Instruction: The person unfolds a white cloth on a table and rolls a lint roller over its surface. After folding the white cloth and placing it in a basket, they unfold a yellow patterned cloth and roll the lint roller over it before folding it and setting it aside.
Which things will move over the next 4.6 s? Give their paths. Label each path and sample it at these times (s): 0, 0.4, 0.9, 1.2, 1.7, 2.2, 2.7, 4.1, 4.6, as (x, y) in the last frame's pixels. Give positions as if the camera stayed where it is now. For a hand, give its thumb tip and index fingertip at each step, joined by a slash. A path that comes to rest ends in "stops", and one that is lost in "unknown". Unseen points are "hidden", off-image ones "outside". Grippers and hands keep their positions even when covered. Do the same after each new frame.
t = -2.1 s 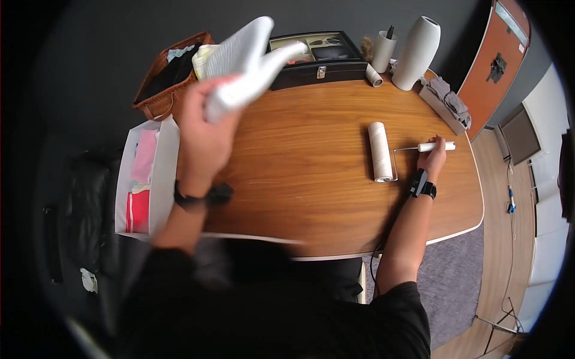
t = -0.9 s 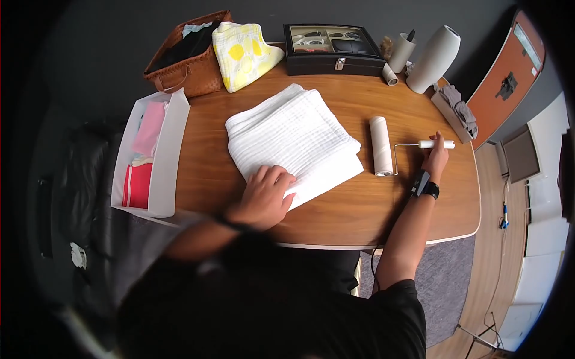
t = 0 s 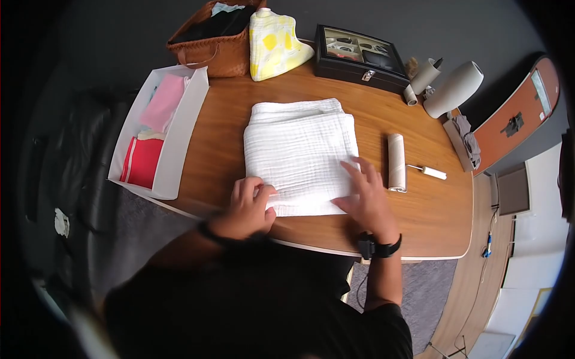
white cloth: (301, 158) (305, 162) (304, 165) (300, 166) (271, 235) (203, 19) (201, 26) stops
yellow lemon-patterned cloth: (275, 45) (275, 45) (275, 45) (275, 45) (275, 45) (275, 45) (275, 45) (324, 140) (322, 151)
left hand: (269, 209)/(272, 193) (257, 206)/(259, 193) (261, 217)/(259, 198) (259, 219)/(256, 197) (187, 238)/(175, 199) (182, 10)/outside (232, 31)/(209, 24) (310, 184)/(307, 145) (256, 158)/(251, 144)
right hand: (342, 196)/(347, 168) (350, 217)/(350, 201) (343, 222)/(343, 203) (343, 217)/(353, 200) (385, 240)/(425, 183) outside (319, 145)/(320, 139) (362, 130)/(357, 122) (384, 136)/(394, 125)

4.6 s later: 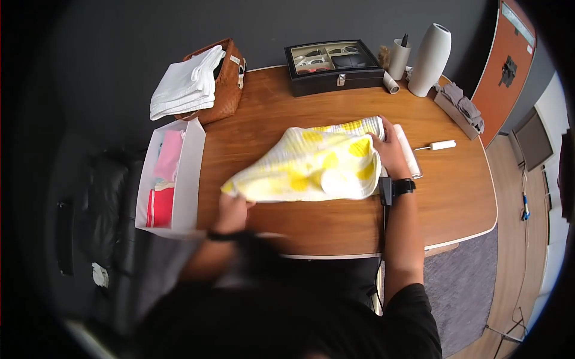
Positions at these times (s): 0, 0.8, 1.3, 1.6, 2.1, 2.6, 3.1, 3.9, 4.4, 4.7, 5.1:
yellow lemon-patterned cloth: (314, 164) (328, 170) (296, 171) (296, 169) (285, 224) (317, 157) (311, 156) stops
lint roller with white handle: (411, 150) (411, 150) (411, 150) (411, 150) (411, 150) (411, 150) (423, 149) (298, 142) (271, 112) (280, 183) (273, 133)
left hand: (251, 185)/(245, 174) (304, 153)/(319, 142) (225, 154)/(223, 146) (234, 157)/(235, 144) (187, 173)/(190, 163) (277, 173)/(269, 149) (283, 185)/(271, 153) (272, 162)/(272, 153) (264, 146)/(263, 141) stops
right hand: (369, 133)/(377, 118) (366, 144)/(368, 147) (381, 159)/(373, 143) (377, 170)/(361, 159) (442, 139)/(431, 136) (413, 125)/(419, 113) (444, 136)/(461, 145) (328, 157)/(340, 168) (285, 142)/(293, 143) (289, 217)/(307, 219) (291, 158)/(300, 158)

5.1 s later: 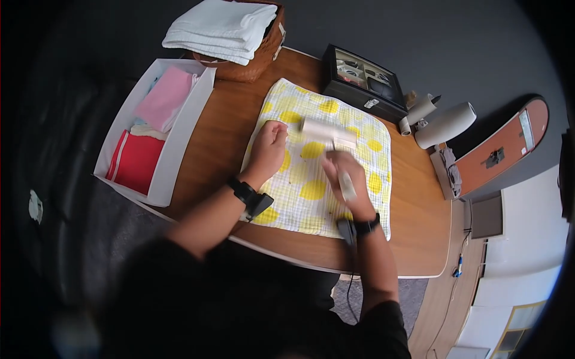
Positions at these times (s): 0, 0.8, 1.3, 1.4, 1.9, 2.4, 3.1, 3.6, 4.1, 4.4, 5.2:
lint roller with white handle: (331, 136) (327, 183) (323, 207) (318, 239) (354, 154) (348, 198) (374, 135) (391, 173) (385, 170) (375, 163) (340, 148)
left hand: (284, 129)/(284, 130) (291, 134)/(288, 134) (283, 142)/(288, 135) (282, 145)/(287, 138) (281, 148)/(291, 145) (295, 155)/(292, 132) (297, 157)/(292, 131) (278, 139)/(273, 118) (270, 134)/(271, 121) (275, 140)/(275, 126) (262, 129)/(261, 122)
right hand: (324, 164)/(330, 168) (319, 225)/(326, 223) (309, 264)/(318, 242) (305, 293)/(313, 275) (349, 182)/(352, 175) (338, 253)/(345, 246) (389, 165)/(386, 159) (439, 186)/(431, 188) (433, 181)/(426, 181) (425, 172)/(417, 172) (401, 167)/(395, 165)

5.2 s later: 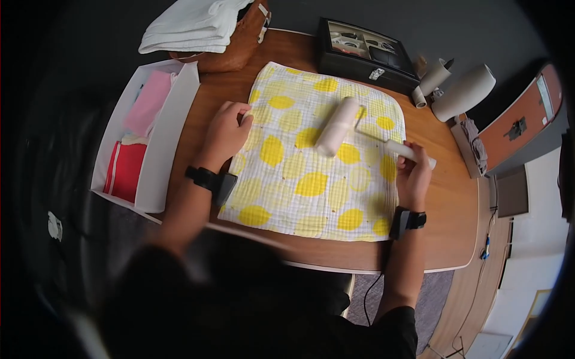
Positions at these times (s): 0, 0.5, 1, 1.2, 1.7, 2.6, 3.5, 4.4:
lint roller with white handle: (342, 128) (363, 161) (278, 148) (356, 156) (272, 145) (286, 145) (339, 154) (371, 158)
right hand: (418, 144)/(410, 142) (432, 147)/(426, 150) (365, 148)/(356, 153) (429, 147)/(423, 150) (361, 156)/(350, 154) (377, 148)/(370, 150) (427, 145)/(415, 151) (443, 150)/(434, 158)

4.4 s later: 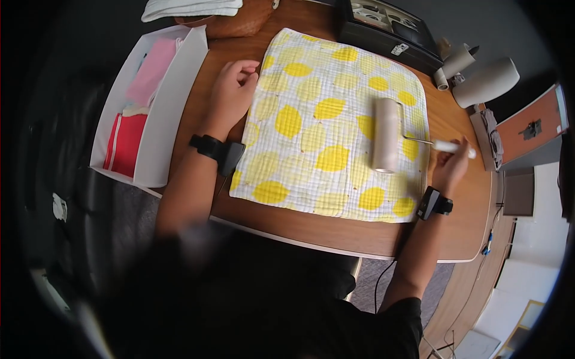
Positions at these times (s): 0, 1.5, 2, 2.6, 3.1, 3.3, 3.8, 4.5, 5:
lint roller with white handle: (391, 136) (374, 149) (286, 149) (357, 143) (400, 163) (393, 162) (352, 168) (323, 188) (371, 184)
left hand: (255, 75)/(256, 66) (263, 84)/(272, 73) (268, 86)/(272, 73) (267, 86)/(265, 65) (269, 86)/(267, 66) (268, 86)/(266, 65) (269, 87)/(267, 66) (274, 87)/(268, 67) (275, 86)/(264, 61)
right hand: (466, 137)/(456, 143) (455, 133)/(446, 141) (389, 126)/(365, 138) (445, 131)/(436, 141) (472, 144)/(468, 149) (467, 142)/(464, 150) (445, 140)/(434, 140) (417, 142)/(403, 143) (454, 150)/(447, 154)

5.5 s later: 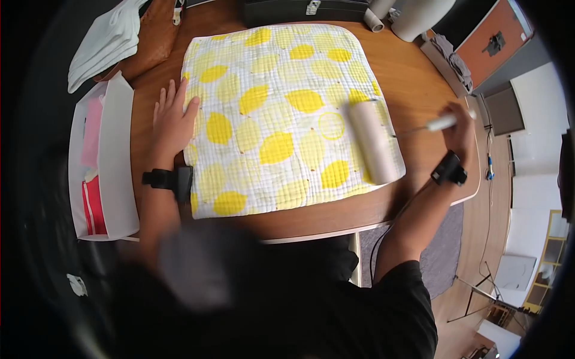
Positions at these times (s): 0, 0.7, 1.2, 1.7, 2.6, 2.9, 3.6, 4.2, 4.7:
lint roller with white handle: (378, 142) (369, 145) (297, 152) (254, 86) (288, 78) (196, 99) (233, 85) (272, 78) (281, 77)
right hand: (438, 117)/(439, 103) (437, 108)/(436, 102) (371, 61)/(368, 76) (333, 40)/(329, 53) (372, 44)/(364, 50) (290, 51)/(282, 64) (321, 43)/(315, 57) (362, 43)/(355, 50) (361, 41)/(348, 49)

